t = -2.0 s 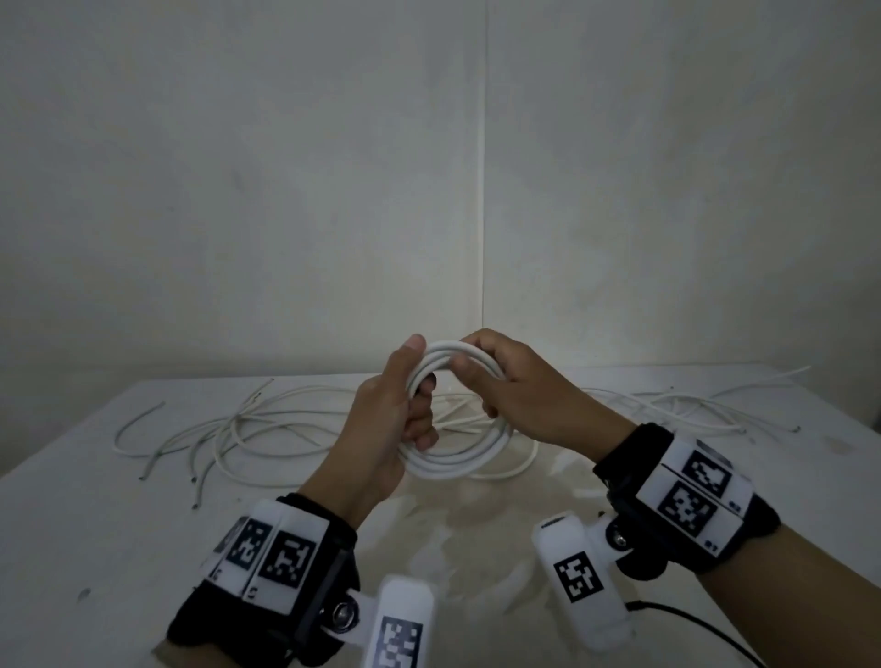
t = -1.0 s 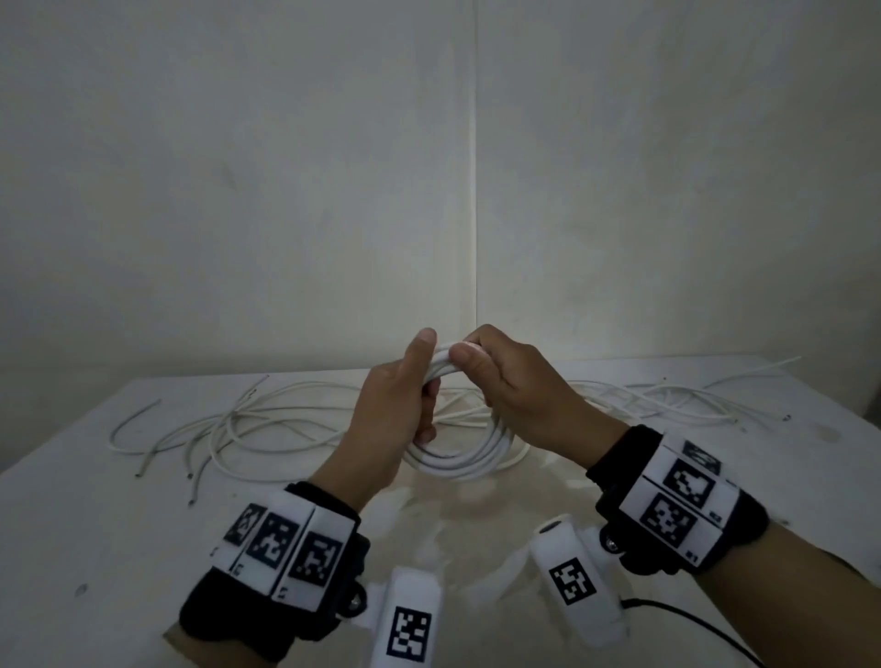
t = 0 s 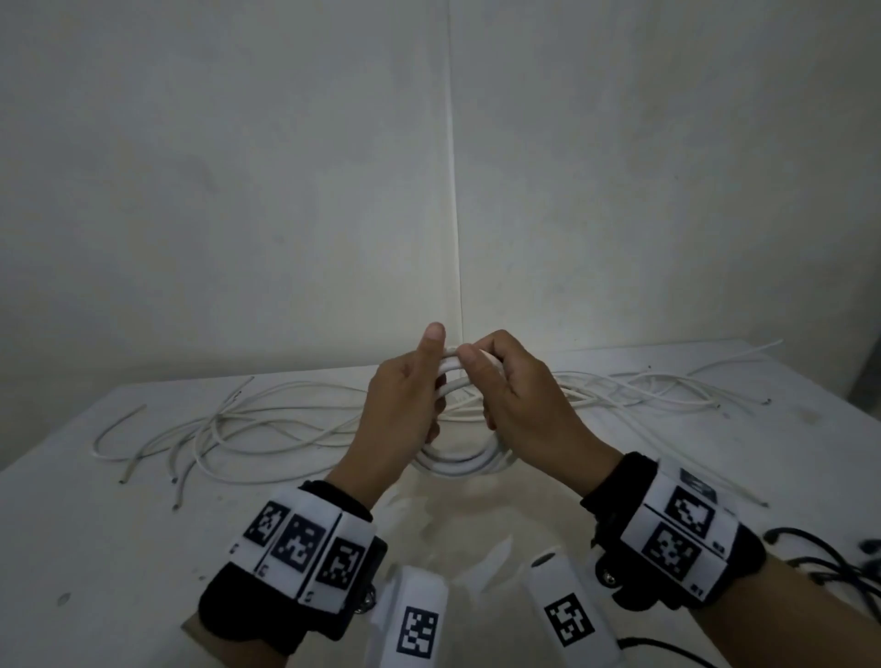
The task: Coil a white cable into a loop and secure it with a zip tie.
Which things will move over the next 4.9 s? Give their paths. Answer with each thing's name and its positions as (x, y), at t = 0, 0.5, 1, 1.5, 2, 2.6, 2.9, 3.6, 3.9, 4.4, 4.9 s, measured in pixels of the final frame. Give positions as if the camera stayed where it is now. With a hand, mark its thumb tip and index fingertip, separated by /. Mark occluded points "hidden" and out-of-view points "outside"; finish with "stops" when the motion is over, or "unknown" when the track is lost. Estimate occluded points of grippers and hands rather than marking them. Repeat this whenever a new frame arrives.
white cable: (461, 413) (485, 404) (534, 411) (637, 468) (699, 494) (711, 482) (674, 467) (444, 416) (399, 416) (418, 428) (417, 411)
black zip tie: hidden hidden hidden hidden hidden (872, 624) (867, 599) (536, 433) (425, 421) (433, 419) (410, 385)
left hand: (440, 322)/(453, 393) (457, 323)/(463, 359) (508, 334)/(513, 389) (617, 380)/(612, 436) (677, 408)/(673, 460) (690, 406)/(688, 451) (653, 391)/(648, 437) (415, 351)/(416, 400) (366, 354)/(373, 406) (405, 366)/(412, 369) (381, 343)/(423, 360)
right hand: (460, 345)/(465, 366) (485, 347)/(466, 333) (546, 351)/(526, 343) (654, 395)/(619, 386) (869, 492)/(851, 480) (840, 587)/outside (845, 544)/(870, 558) (498, 393)/(493, 390) (421, 409)/(435, 394) (417, 393)/(455, 394) (412, 410)/(393, 398)

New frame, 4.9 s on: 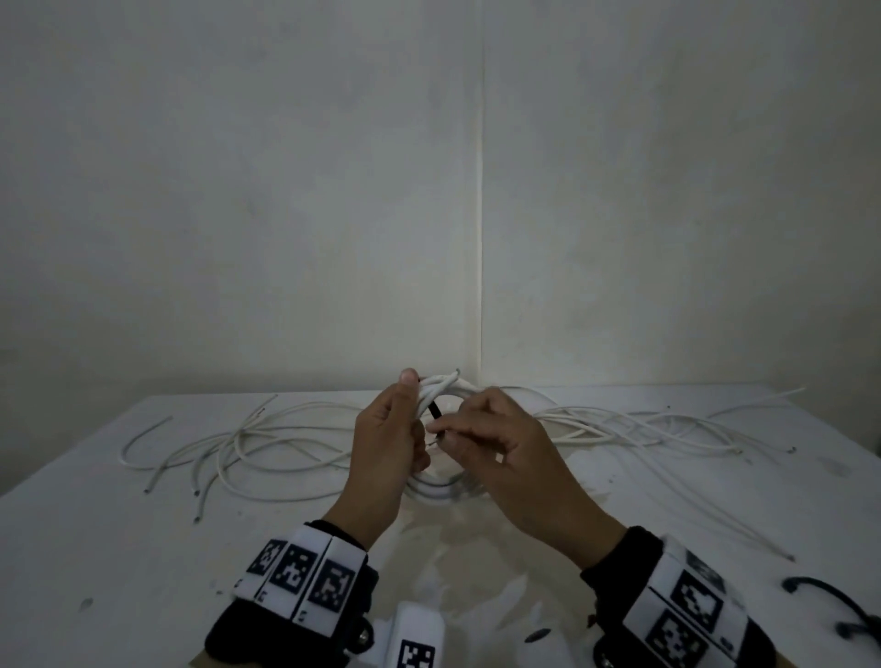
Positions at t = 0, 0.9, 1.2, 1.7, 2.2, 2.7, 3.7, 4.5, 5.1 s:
white cable: (440, 438) (454, 448) (455, 449) (455, 448) (453, 451) (457, 443) (475, 474) (483, 477) (467, 463)
black zip tie: (436, 412) (451, 399) (444, 398) (443, 399) (437, 386) (448, 375) (476, 384) (485, 379) (461, 372)
left hand: (410, 370)/(448, 389) (418, 371)/(463, 387) (416, 369)/(461, 384) (416, 369)/(460, 385) (429, 373)/(462, 385) (439, 369)/(471, 383) (468, 398)/(481, 416) (480, 400)/(489, 421) (443, 363)/(456, 405)
right hand: (438, 436)/(421, 423) (458, 403)/(471, 436) (454, 403)/(469, 437) (453, 405)/(468, 436) (438, 396)/(446, 416) (455, 403)/(453, 412) (470, 330)/(471, 358) (472, 356)/(480, 370) (471, 362)/(463, 425)

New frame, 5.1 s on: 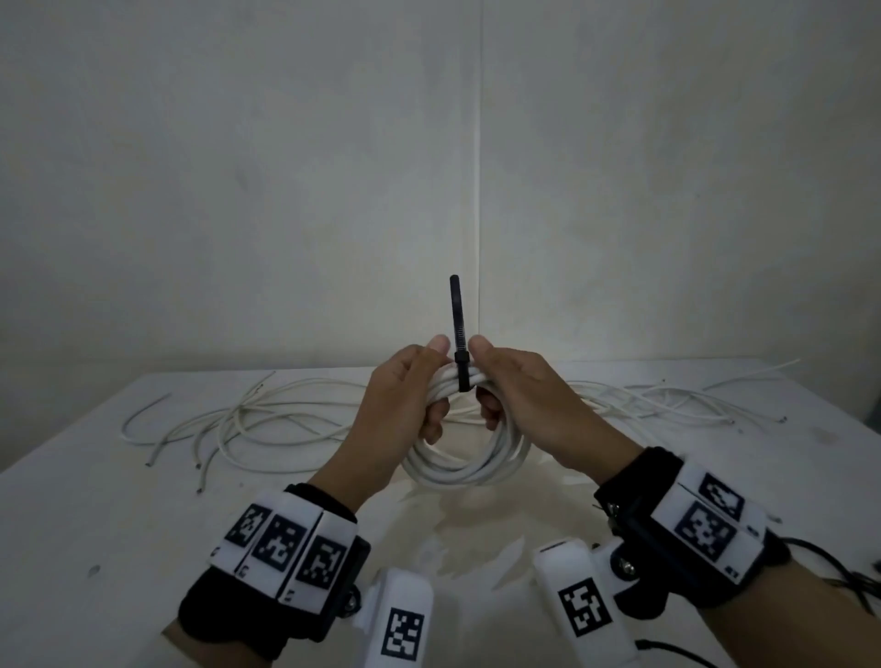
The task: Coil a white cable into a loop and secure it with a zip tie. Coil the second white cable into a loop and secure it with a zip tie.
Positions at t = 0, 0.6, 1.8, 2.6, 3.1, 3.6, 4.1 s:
white cable: (465, 426) (445, 418) (236, 479) (48, 580) (30, 573) (7, 562) (7, 562)
black zip tie: (460, 337) (430, 328) (212, 401) (64, 503) (49, 517) (38, 518) (38, 518)
left hand: (441, 332)/(454, 373) (390, 343)/(410, 397) (178, 441)/(184, 421) outside/(22, 526) outside (134, 475)/(139, 473) (267, 503)/(291, 460)
right hand: (469, 330)/(461, 393) (464, 322)/(438, 378) (241, 394)/(214, 410) (139, 494)/(161, 484) (223, 497)/(246, 484) (295, 497)/(304, 476) (332, 500)/(335, 491)

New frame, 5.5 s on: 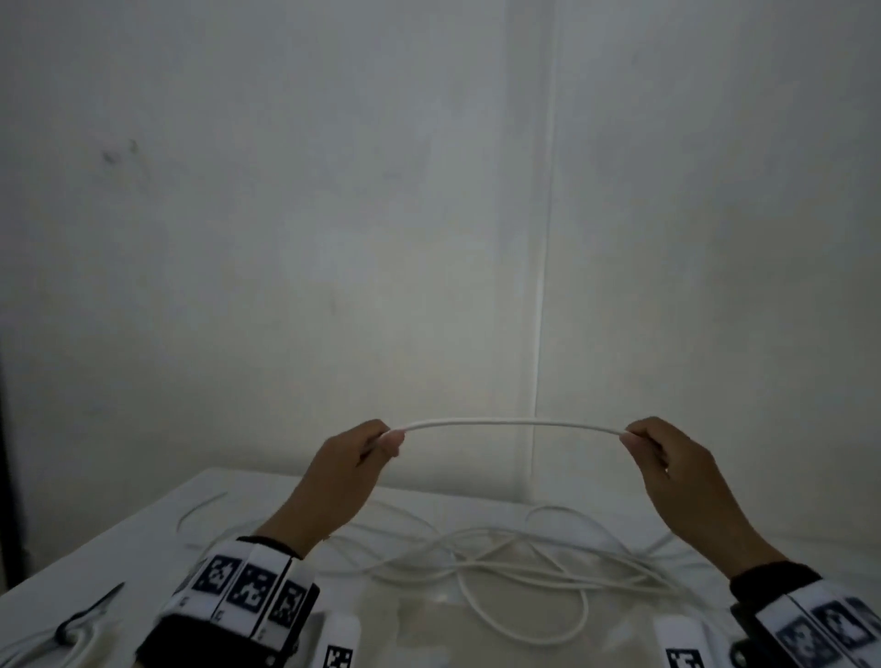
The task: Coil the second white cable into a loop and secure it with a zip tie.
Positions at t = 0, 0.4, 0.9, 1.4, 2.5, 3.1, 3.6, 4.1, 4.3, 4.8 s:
white cable: (509, 421) (535, 399) (481, 374) (472, 378) (479, 546) (496, 541) (501, 552) (469, 499) (456, 495) (429, 498)
left hand: (395, 428)/(393, 457) (412, 412)/(421, 439) (382, 395)/(409, 411) (393, 413)/(415, 416) (466, 485)/(487, 533) (484, 483)/(510, 521) (488, 489)/(503, 525) (433, 457)/(462, 482) (424, 453)/(452, 475) (397, 452)/(425, 476)
right hand: (622, 433)/(624, 454) (651, 406)/(643, 405) (579, 469)/(575, 444) (536, 488)/(532, 469) (478, 501)/(475, 514) (516, 484)/(512, 506) (504, 492)/(503, 512) (527, 456)/(502, 454) (502, 439)/(488, 447) (466, 452)/(450, 462)

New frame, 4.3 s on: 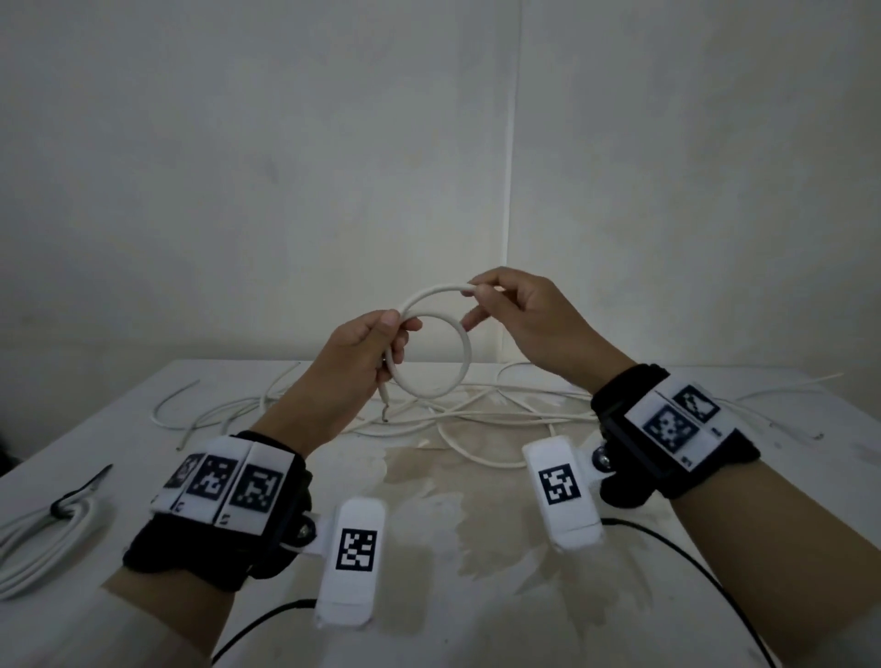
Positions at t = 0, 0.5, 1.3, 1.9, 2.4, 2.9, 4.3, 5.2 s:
white cable: (428, 344) (400, 349) (437, 366) (457, 376) (449, 383) (472, 381) (473, 398) (477, 380)
left hand: (391, 307)/(423, 325) (361, 308)/(394, 328) (417, 315)/(435, 336) (422, 327)/(436, 341) (426, 346)/(427, 352) (407, 362)/(425, 364) (454, 360)/(442, 395) (462, 340)/(447, 378)
right hand: (474, 284)/(458, 293) (436, 299)/(420, 313) (472, 320)/(451, 324) (478, 323)/(465, 331) (475, 338)/(466, 345) (491, 341)/(496, 350) (500, 349)/(503, 362) (510, 335)/(518, 348)

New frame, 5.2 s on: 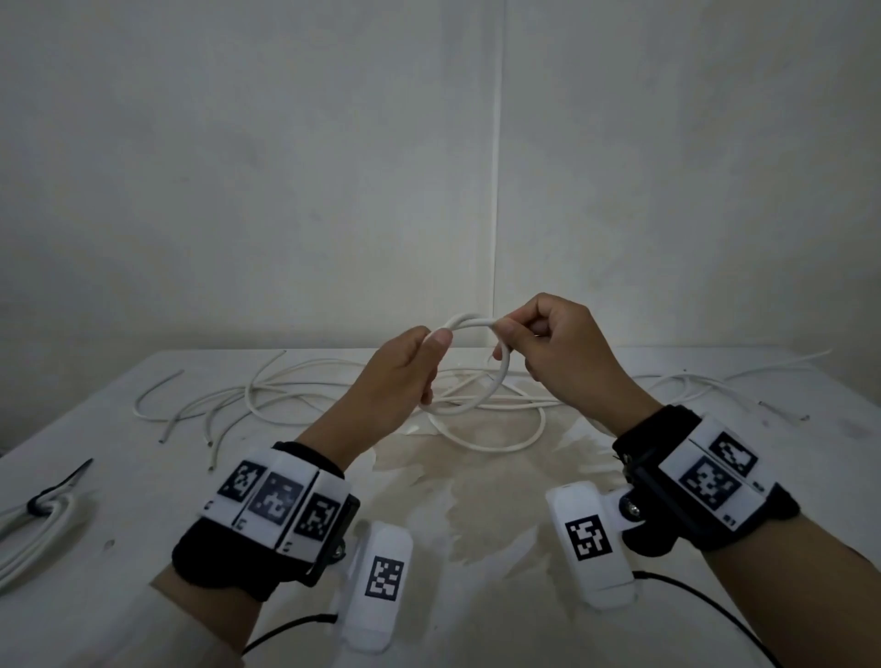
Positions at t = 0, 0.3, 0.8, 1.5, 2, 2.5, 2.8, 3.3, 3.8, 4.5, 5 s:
white cable: (463, 365) (435, 349) (326, 336) (367, 353) (428, 391) (444, 390) (445, 387) (437, 391) (431, 376) (311, 323) (363, 342)
left hand: (446, 324)/(431, 363) (406, 306)/(401, 347) (286, 300)/(283, 334) (341, 314)/(354, 349) (414, 342)/(417, 387) (438, 342)/(438, 383) (430, 350)/(435, 380) (422, 347)/(423, 386) (402, 329)/(405, 373) (260, 285)/(275, 309) (345, 311)/(364, 341)
right hand: (497, 317)/(505, 331) (495, 318)/(493, 324) (505, 336)/(511, 348) (378, 406)/(390, 416) (420, 339)/(434, 331) (422, 342)/(445, 365) (429, 338)/(450, 362) (438, 343)/(441, 370) (425, 322)/(417, 347) (469, 386)/(460, 377) (389, 397)/(400, 401)

